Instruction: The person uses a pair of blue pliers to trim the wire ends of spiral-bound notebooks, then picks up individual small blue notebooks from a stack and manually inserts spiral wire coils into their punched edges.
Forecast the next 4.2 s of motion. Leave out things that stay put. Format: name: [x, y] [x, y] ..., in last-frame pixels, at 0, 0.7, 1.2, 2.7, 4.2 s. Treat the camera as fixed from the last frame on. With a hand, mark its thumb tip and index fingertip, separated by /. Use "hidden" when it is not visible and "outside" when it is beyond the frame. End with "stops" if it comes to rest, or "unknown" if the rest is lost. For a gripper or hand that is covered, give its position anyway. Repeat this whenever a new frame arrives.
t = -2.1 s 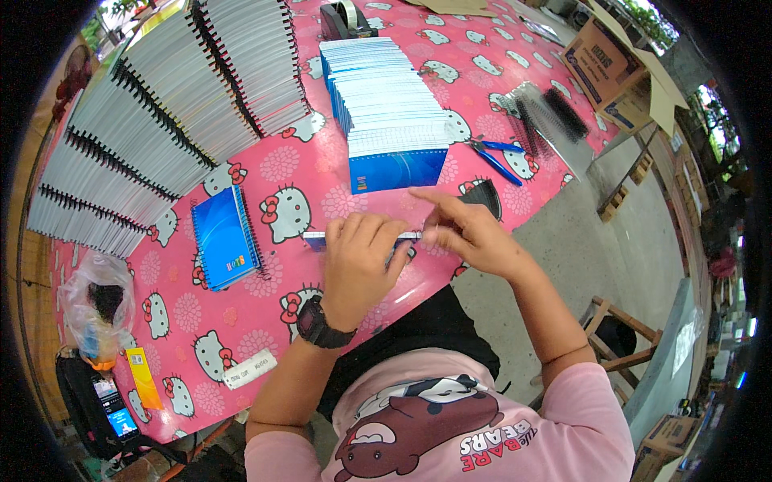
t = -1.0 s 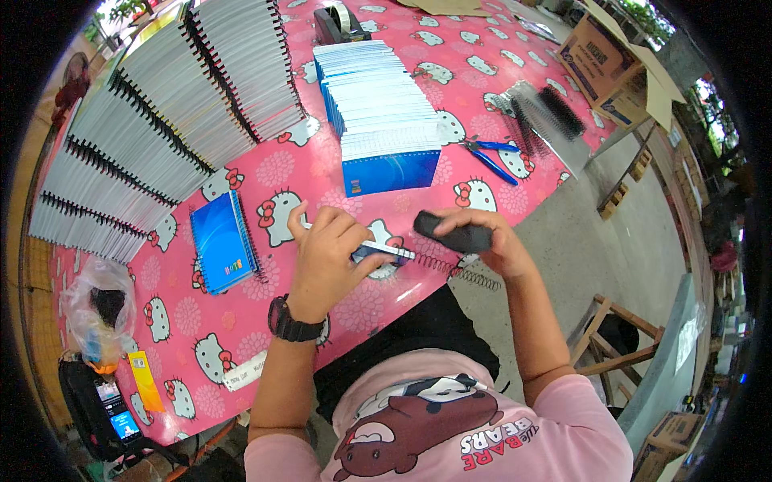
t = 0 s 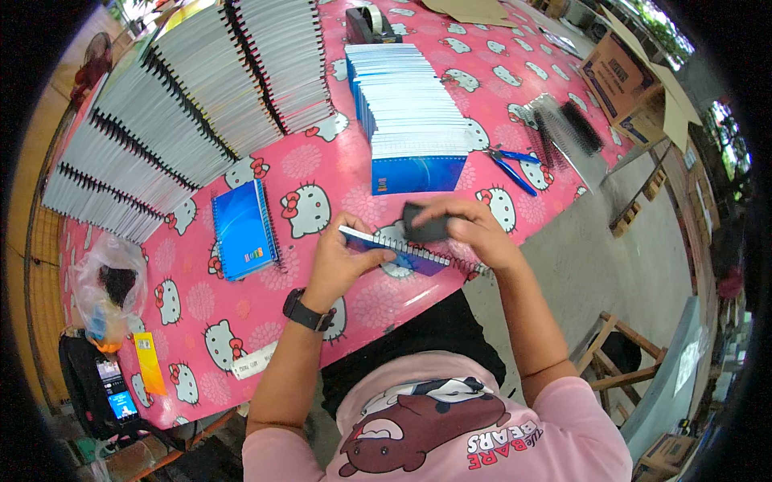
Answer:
small blue notebook: [396, 253] [397, 252] [411, 266] [250, 226] [242, 224]
small blue notebook: [417, 174] [417, 174] [417, 174] [417, 174] [406, 226]
black rubber pad: [427, 223] [439, 215] [467, 219] [493, 208] [505, 198]
black spiral wire coil: [434, 257] [400, 244] [419, 247] [273, 227] [270, 222]
left hand: [388, 255]/[364, 234] [391, 255]/[366, 233] [409, 264]/[391, 248] [263, 182]/[256, 173] [407, 229]/[413, 216]
right hand: [432, 228]/[423, 211] [437, 236]/[438, 210] [400, 266]/[402, 230] [471, 231]/[498, 193] [485, 221]/[474, 202]

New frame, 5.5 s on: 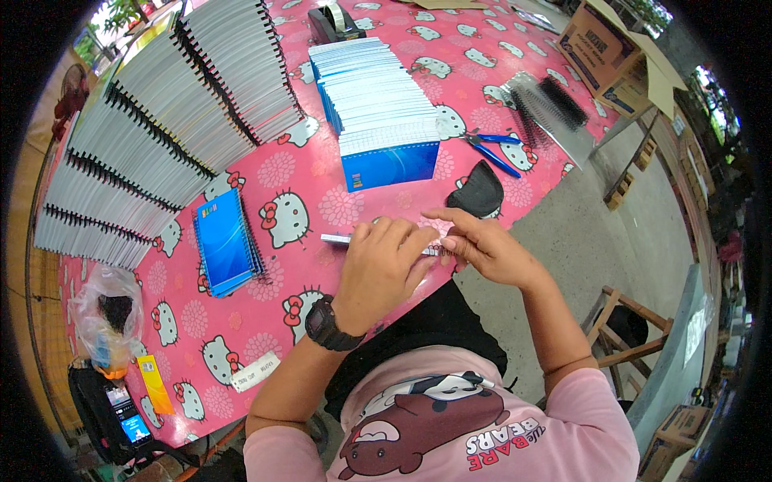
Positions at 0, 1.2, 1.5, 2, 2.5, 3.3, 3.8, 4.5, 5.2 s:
small blue notebook: [378, 245] [385, 248] [381, 250] [392, 249] [394, 247] [389, 249] [388, 276] [214, 237] [235, 236]
black rubber pad: [478, 190] [426, 223] [415, 244] [397, 232] [391, 212] [409, 223] [385, 226] [402, 220] [462, 201]
black spiral wire coil: [452, 253] [457, 271] [449, 266] [435, 250] [400, 241] [388, 229] [392, 251] [228, 220] [255, 229]
left hand: [425, 261]/[425, 237] [404, 259]/[391, 225] [381, 244]/[333, 199] [382, 252]/[355, 234] [387, 254]/[356, 234] [382, 244]/[356, 224] [383, 269]/[366, 253] [218, 269]/[198, 264] [255, 205]/[214, 184]
right hand: [443, 248]/[429, 216] [428, 245]/[424, 224] [433, 256]/[416, 233] [421, 236]/[398, 225] [396, 228]/[389, 214] [391, 246]/[387, 202] [372, 275]/[380, 247] [409, 251]/[406, 211] [464, 215]/[471, 193]

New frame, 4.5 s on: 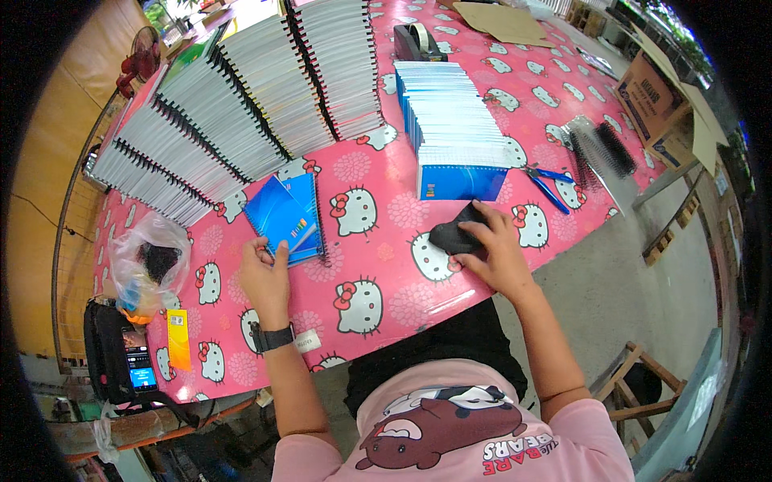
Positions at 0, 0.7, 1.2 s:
small blue notebook: [280, 214] [299, 219] [304, 226]
black rubber pad: [460, 233] [513, 226] [515, 231]
black spiral wire coil: [297, 202] [319, 217] [319, 224]
left hand: [277, 244]/[258, 236] [324, 195]/[287, 168] [317, 200]/[292, 181]
right hand: [459, 263]/[463, 226] [513, 240]/[522, 220] [513, 232]/[517, 218]

